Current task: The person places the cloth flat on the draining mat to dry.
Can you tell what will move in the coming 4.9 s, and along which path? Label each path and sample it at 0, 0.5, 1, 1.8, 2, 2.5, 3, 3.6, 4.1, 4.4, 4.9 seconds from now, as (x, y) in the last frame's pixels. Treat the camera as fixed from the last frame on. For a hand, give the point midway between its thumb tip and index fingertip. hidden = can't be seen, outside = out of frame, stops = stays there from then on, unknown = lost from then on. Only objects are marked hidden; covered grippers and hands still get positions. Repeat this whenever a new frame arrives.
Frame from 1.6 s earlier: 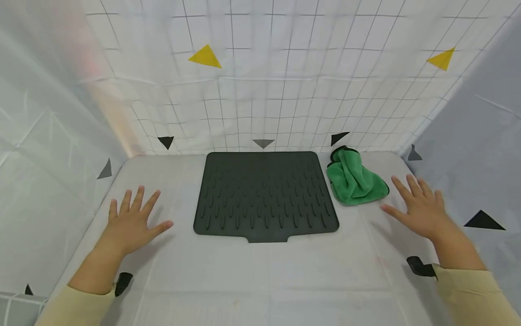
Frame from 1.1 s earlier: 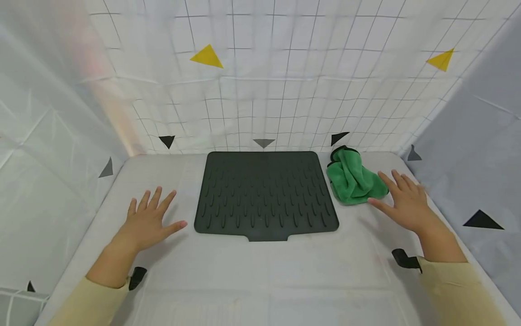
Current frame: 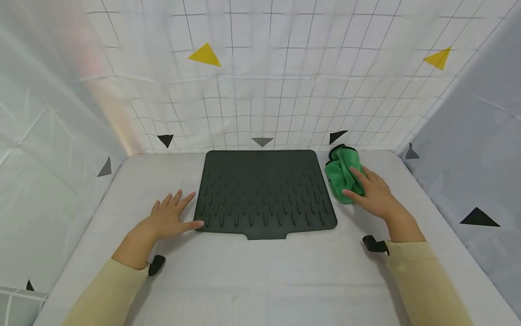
green cloth with black trim: (350, 177) (350, 177) (350, 177) (348, 178) (348, 178) (345, 178) (346, 175) (324, 165) (291, 161) (274, 169) (269, 185)
right hand: (354, 180) (351, 181) (350, 185) (351, 186) (352, 187) (355, 184) (360, 171) (341, 156) (305, 148) (285, 158) (271, 176)

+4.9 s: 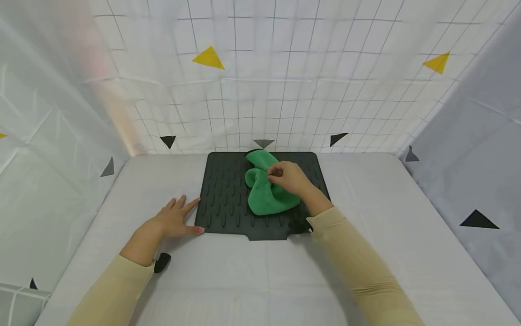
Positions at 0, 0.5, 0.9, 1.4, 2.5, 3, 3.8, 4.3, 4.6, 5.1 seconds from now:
right hand: (273, 177) (282, 170) (296, 168) (306, 172) (302, 189) (298, 193) (310, 182) (320, 181) (325, 180) (321, 186)

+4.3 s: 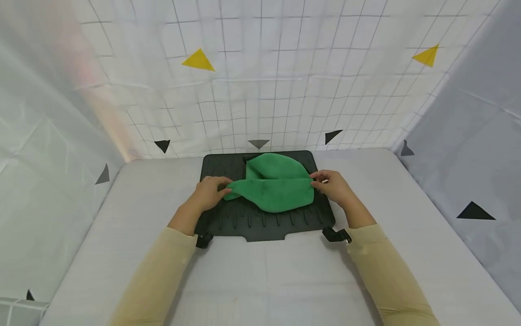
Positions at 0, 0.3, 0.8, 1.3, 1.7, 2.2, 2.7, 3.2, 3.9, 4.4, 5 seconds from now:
green cloth with black trim: (273, 184) (273, 184) (274, 184) (271, 179) (267, 190) (267, 192) (267, 196) (267, 197) (267, 196) stops
left hand: (237, 187) (232, 184) (235, 185) (229, 174) (226, 195) (229, 201) (227, 212) (225, 199) (240, 186) (233, 181) (227, 189)
right hand: (315, 179) (320, 177) (316, 184) (317, 173) (313, 182) (314, 191) (314, 200) (319, 189) (309, 173) (311, 170) (311, 180)

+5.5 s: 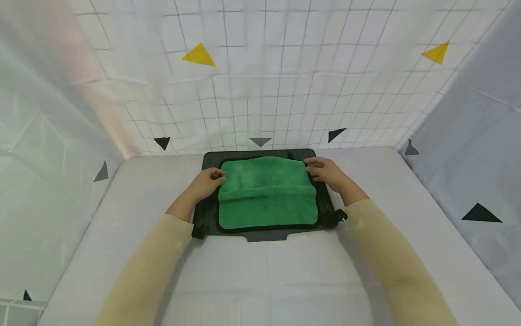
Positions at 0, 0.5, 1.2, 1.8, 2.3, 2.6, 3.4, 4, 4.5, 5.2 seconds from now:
left hand: (230, 176) (231, 169) (232, 163) (230, 169) (229, 168) (230, 164) (245, 163) unknown
right hand: (311, 165) (305, 161) (308, 155) (306, 159) (308, 161) (305, 156) (280, 161) (285, 162) (289, 163) unknown

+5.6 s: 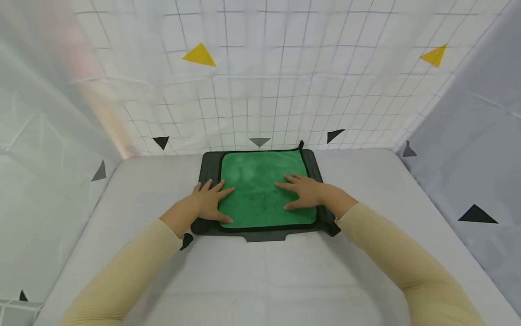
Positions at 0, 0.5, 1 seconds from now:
right hand: (287, 196) (297, 211) (313, 206)

